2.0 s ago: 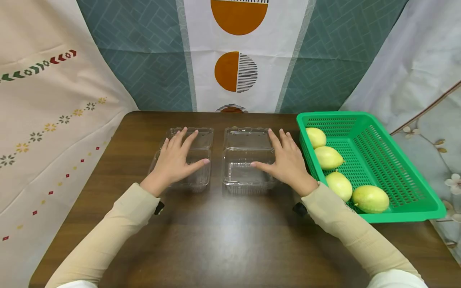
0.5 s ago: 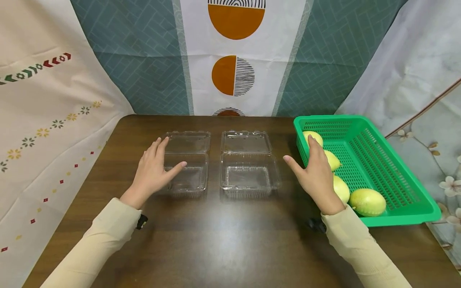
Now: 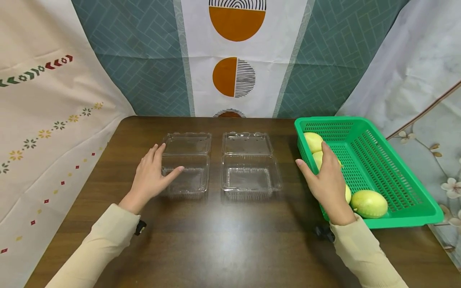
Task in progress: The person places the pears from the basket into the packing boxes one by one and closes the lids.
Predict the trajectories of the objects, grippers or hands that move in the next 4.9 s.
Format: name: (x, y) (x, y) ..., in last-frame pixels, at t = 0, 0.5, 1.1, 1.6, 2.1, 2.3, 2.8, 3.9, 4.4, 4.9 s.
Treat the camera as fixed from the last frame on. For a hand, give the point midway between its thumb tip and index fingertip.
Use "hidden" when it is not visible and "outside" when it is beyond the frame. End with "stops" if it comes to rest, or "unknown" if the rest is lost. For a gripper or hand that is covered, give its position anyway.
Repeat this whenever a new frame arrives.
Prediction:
yellow-green pear: (347, 194) (347, 194) (347, 194) (347, 194) (347, 194) (347, 194) (333, 187) stops
left hand: (171, 155) (167, 158) (164, 161) (163, 164) (162, 167) (162, 169) (163, 173) (162, 179) stops
right hand: (309, 151) (322, 154) (339, 158) (341, 167) (338, 176) (337, 179) (334, 187) (332, 193) stops

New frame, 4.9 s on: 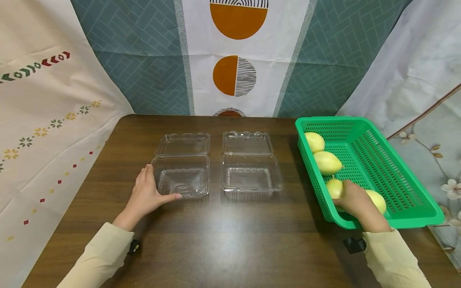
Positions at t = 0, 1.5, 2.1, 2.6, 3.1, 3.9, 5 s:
yellow-green pear: (336, 191) (339, 188) (340, 185) (342, 181) (340, 176) (334, 169) (311, 165)
right hand: (332, 196) (340, 193) (341, 188) (342, 185) (341, 179) (335, 172) (311, 166)

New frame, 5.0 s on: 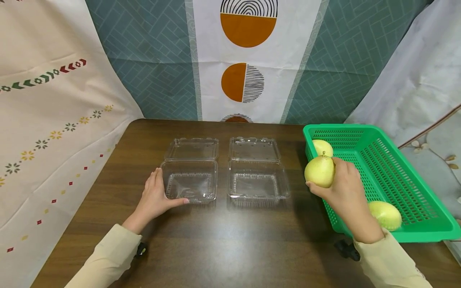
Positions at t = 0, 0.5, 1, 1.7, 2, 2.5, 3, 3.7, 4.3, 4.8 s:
yellow-green pear: (320, 172) (309, 173) (292, 171) (271, 172) (261, 172) (250, 173) (239, 174) (222, 178) (213, 180) (207, 180)
right hand: (320, 174) (308, 175) (291, 173) (270, 173) (260, 173) (248, 175) (236, 175) (219, 179) (210, 180) (205, 180)

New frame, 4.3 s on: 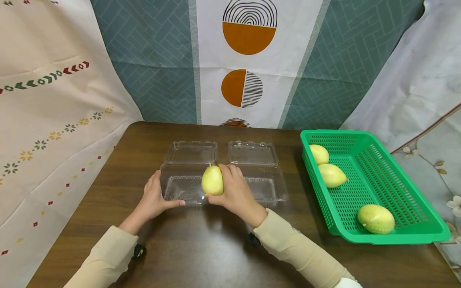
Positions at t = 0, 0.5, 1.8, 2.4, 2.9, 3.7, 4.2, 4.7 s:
yellow-green pear: (213, 182) (207, 182) (201, 178) (198, 177) (196, 177) (194, 181) stops
right hand: (211, 182) (205, 182) (198, 180) (195, 179) (193, 178) (192, 183) (193, 185) (193, 181)

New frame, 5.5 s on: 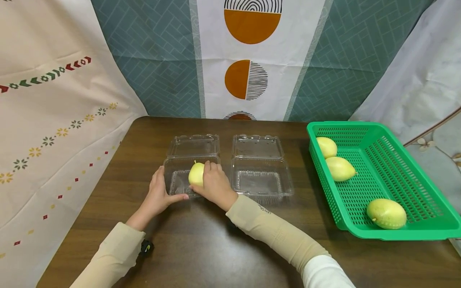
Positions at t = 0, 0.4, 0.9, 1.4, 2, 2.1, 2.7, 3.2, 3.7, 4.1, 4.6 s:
right hand: (197, 175) (197, 174) (196, 173) (195, 172) (192, 172) (194, 171) (206, 165) (217, 162) (231, 161) (243, 161) (260, 160)

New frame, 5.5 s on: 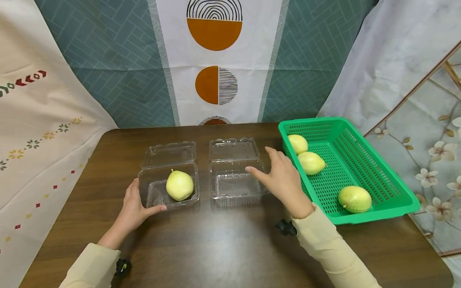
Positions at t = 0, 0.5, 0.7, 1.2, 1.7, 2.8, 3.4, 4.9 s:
right hand: (255, 158) (271, 158) (277, 159) (294, 159) (305, 161) (328, 170) (334, 176) (346, 196)

